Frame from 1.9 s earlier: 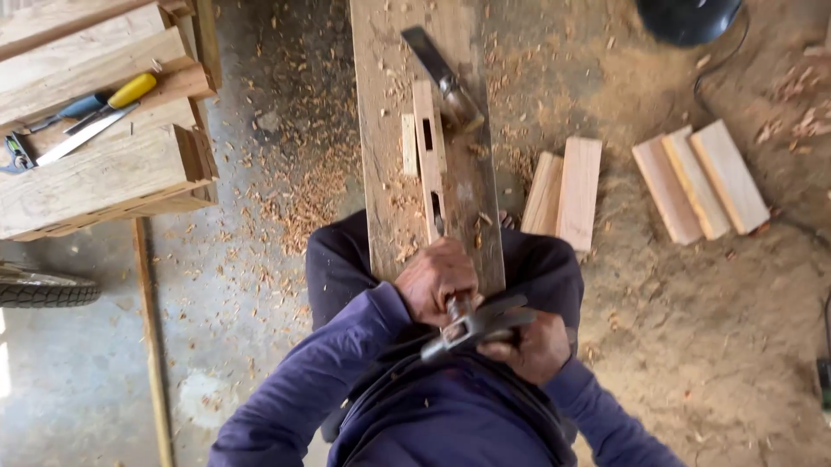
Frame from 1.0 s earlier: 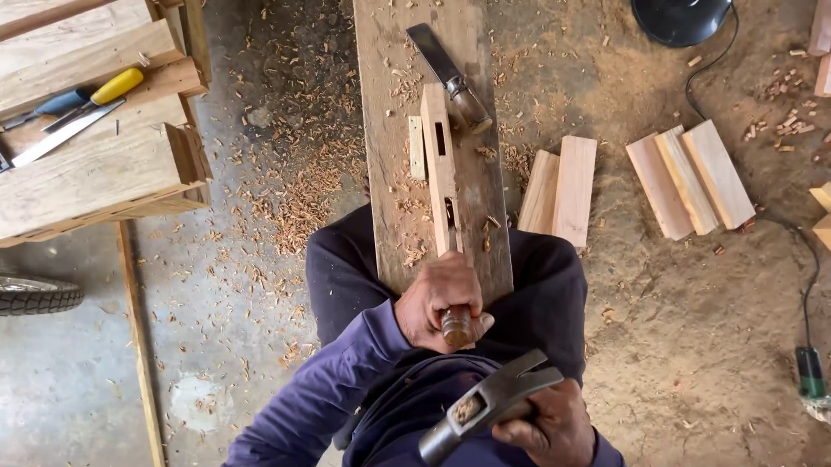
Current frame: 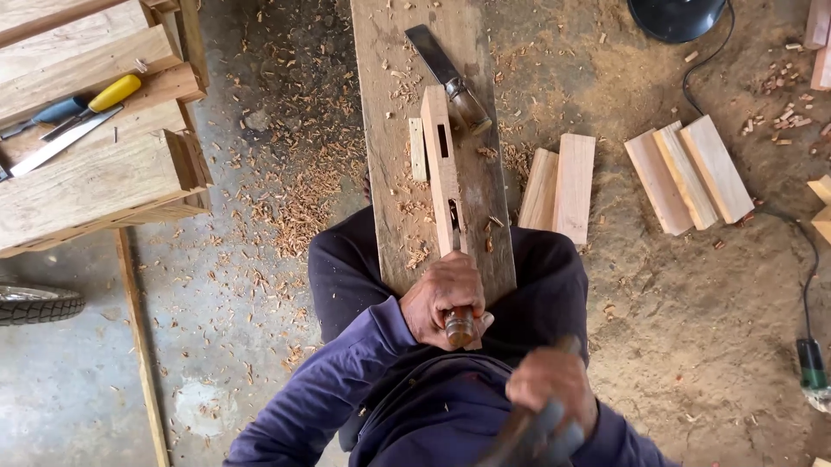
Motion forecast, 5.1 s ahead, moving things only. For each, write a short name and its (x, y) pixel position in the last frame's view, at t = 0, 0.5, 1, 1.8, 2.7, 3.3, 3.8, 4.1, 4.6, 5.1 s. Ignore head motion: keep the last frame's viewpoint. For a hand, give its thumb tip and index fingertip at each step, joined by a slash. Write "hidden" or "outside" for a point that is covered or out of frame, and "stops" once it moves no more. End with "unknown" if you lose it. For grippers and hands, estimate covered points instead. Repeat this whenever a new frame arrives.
claw hammer: (535, 422) (506, 393) (503, 380) (544, 439) (543, 427) (496, 352) (523, 398) (525, 413) (499, 330) (538, 365)
narrow chisel with reddish-brown wooden handle: (458, 292) (459, 294) (465, 292) (462, 300) (469, 295) (465, 292) (462, 279) (460, 274) (449, 264) (452, 141)
left hand: (483, 327)/(472, 316) (486, 311)/(473, 308) (480, 335)/(484, 309) (486, 325)/(474, 319) (499, 324)/(484, 318) (484, 325)/(482, 311) (479, 315)/(480, 299) (476, 312)/(479, 294) (476, 271)/(464, 270) (488, 138)/(482, 122)
right hand: (507, 410)/(515, 387) (501, 415)/(507, 388) (498, 394)/(515, 374) (517, 442)/(519, 405) (529, 450)/(532, 397) (499, 379)/(509, 361) (513, 377)/(513, 363) (495, 379)/(503, 348) (501, 357)/(519, 331) (533, 380)/(546, 381)

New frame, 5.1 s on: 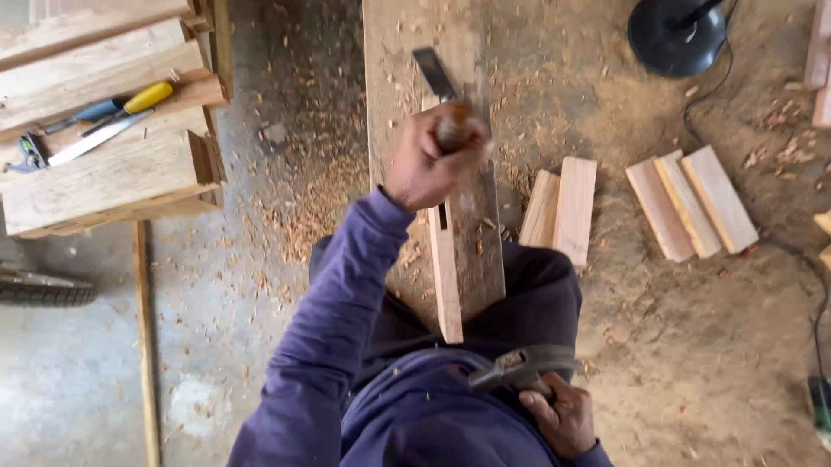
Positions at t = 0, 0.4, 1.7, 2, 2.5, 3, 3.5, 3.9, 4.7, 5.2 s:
claw hammer: (530, 376) (534, 374) hidden (674, 388) (569, 344) (575, 362) (595, 361) (590, 351) (620, 374) (569, 311)
narrow chisel with reddish-brown wooden handle: (448, 143) (406, 260) (489, 252) (483, 241) (461, 272) (434, 146) (428, 131) (430, 140) (462, 233) (459, 249)
left hand: (482, 141)/(477, 126) (435, 262)/(446, 217) (526, 260)/(504, 252) (515, 253)/(498, 236) (500, 285)/(478, 277) (470, 116)/(460, 129) (439, 75)/(433, 111) (467, 109)/(449, 131) (494, 227)/(477, 223) (484, 240)/(476, 242)

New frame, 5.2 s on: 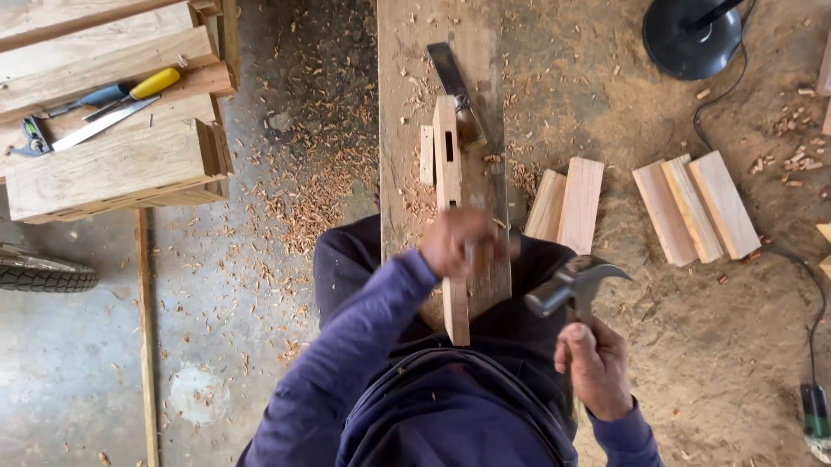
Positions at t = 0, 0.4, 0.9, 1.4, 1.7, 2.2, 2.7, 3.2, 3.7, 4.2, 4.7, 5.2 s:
claw hammer: (580, 311) (587, 358) (563, 343) (566, 336) (564, 335) (559, 338) (561, 339) (561, 330) (562, 332) (558, 332) (583, 316) (573, 309)
narrow chisel with reddish-brown wooden handle: (470, 246) (450, 139) (441, 138) (448, 116) (443, 142) (445, 126) (444, 122) (441, 140) (452, 136) (456, 138) (466, 231) (497, 251)
left hand: (496, 238)/(488, 239) (475, 96)/(457, 121) (470, 100)/(456, 121) (472, 98)/(463, 98) (485, 132)/(463, 137) (479, 105)/(466, 114) (473, 97)/(463, 111) (472, 113)/(457, 125) (479, 101)/(467, 115) (498, 118)/(482, 129) (506, 226)/(485, 218) (529, 275)/(522, 249)
right hand: (569, 326)/(559, 338) (584, 365)/(569, 387) (557, 354)/(548, 375) (561, 344)/(551, 368) (559, 344)/(551, 367) (557, 346)/(548, 368) (557, 341)/(548, 364) (557, 341)/(549, 364) (558, 341)/(548, 364) (556, 341)/(547, 363) (574, 326)/(565, 340) (571, 320)/(555, 329)

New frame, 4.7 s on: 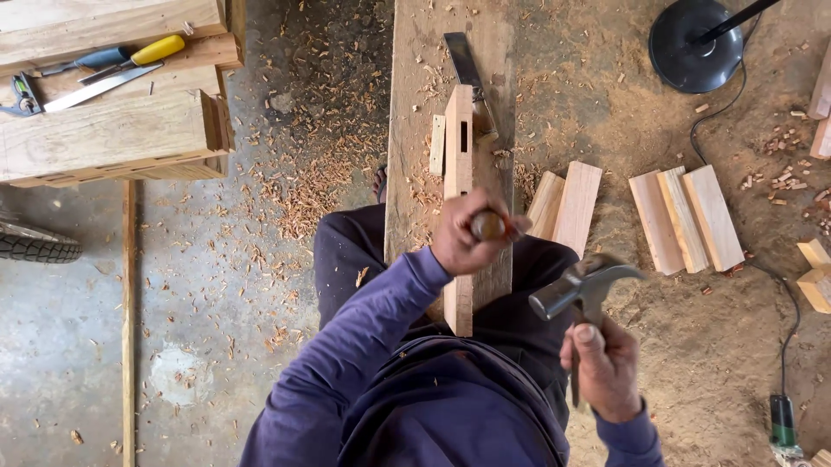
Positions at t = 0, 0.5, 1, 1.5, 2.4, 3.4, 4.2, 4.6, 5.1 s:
claw hammer: (588, 318) (582, 311) (536, 286) (454, 243) (502, 251) stops
narrow chisel with reddish-brown wooden handle: (480, 227) (511, 249) (439, 192) (433, 290) (500, 308) (489, 288) (487, 294) (486, 289) (482, 298)
left hand: (522, 224)/(501, 215) (541, 275)/(536, 248) (496, 187)/(466, 183) (475, 288)/(449, 252) (532, 377)/(537, 300) (502, 250)/(503, 280) (500, 246)/(496, 281) (499, 243)/(491, 279) (503, 267)/(491, 280)
right hand: (580, 327)/(568, 341) (580, 321)/(562, 329) (533, 293)/(528, 300) (446, 250)/(445, 244) (507, 323)/(483, 334) (493, 286)/(481, 314) (496, 288)/(480, 313) (498, 289)/(481, 309) (490, 297)/(473, 317)

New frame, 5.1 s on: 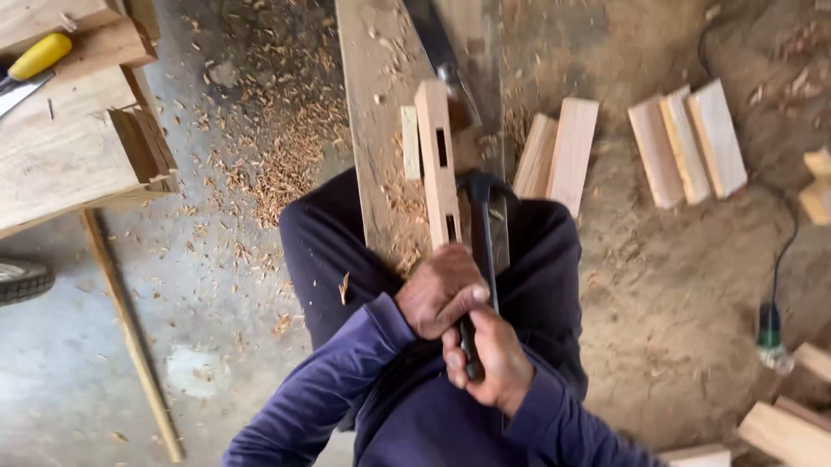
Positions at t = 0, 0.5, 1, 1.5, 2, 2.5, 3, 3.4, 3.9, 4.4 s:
claw hammer: (482, 233) (482, 233) (482, 233) (482, 233) (482, 233) (478, 223) (475, 215) (496, 223) (609, 374) (578, 296)
narrow chisel with reddish-brown wooden handle: (464, 318) (458, 324) (477, 311) (471, 327) (472, 304) (488, 275) (463, 212) (446, 218) (445, 253) (439, 210)
left hand: (483, 300)/(471, 303) (477, 324)/(483, 311) (513, 399)/(511, 358) (503, 382)/(503, 333) (492, 375)/(501, 294) (499, 309)/(504, 237) (524, 222)/(492, 214) (506, 213)/(474, 208) (491, 233)/(467, 238) (487, 199)/(466, 200)
right hand: (471, 301)/(456, 328) (460, 298)/(449, 320) (473, 355)/(471, 320) (477, 329)/(459, 333) (476, 290)/(468, 302) (469, 233)/(453, 241) (471, 223)/(480, 221) (481, 224)/(481, 232) (577, 408)/(568, 347) (568, 329)/(557, 318)

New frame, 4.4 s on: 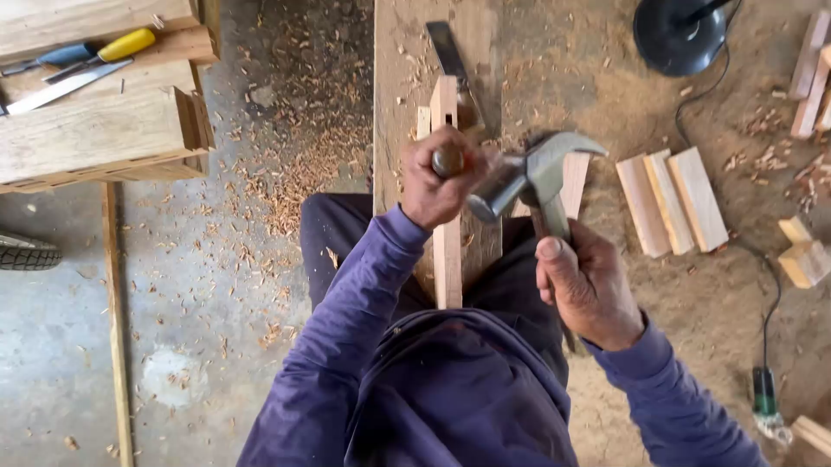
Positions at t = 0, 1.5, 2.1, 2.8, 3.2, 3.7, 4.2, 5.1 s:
claw hammer: (553, 214) (526, 202) (513, 223) (535, 236) (502, 208) (487, 231) (481, 224) (481, 224)
narrow chisel with reddish-brown wooden handle: (447, 169) (440, 186) (433, 230) (440, 199) (437, 208) (420, 216) (466, 277) (456, 264)
left hand: (485, 162)/(468, 161) (481, 179)/(464, 173) (468, 216)/(456, 211) (475, 190)/(460, 189) (478, 190)/(476, 177) (459, 209)/(437, 203) (517, 310)/(479, 263) (480, 286)/(483, 245)
right hand: (546, 243)/(540, 256) (528, 239)/(535, 256) (515, 249)/(522, 270) (540, 263)/(520, 274) (517, 240)/(528, 248) (480, 225)/(479, 245) (475, 264)/(452, 274) (448, 295)/(438, 285)

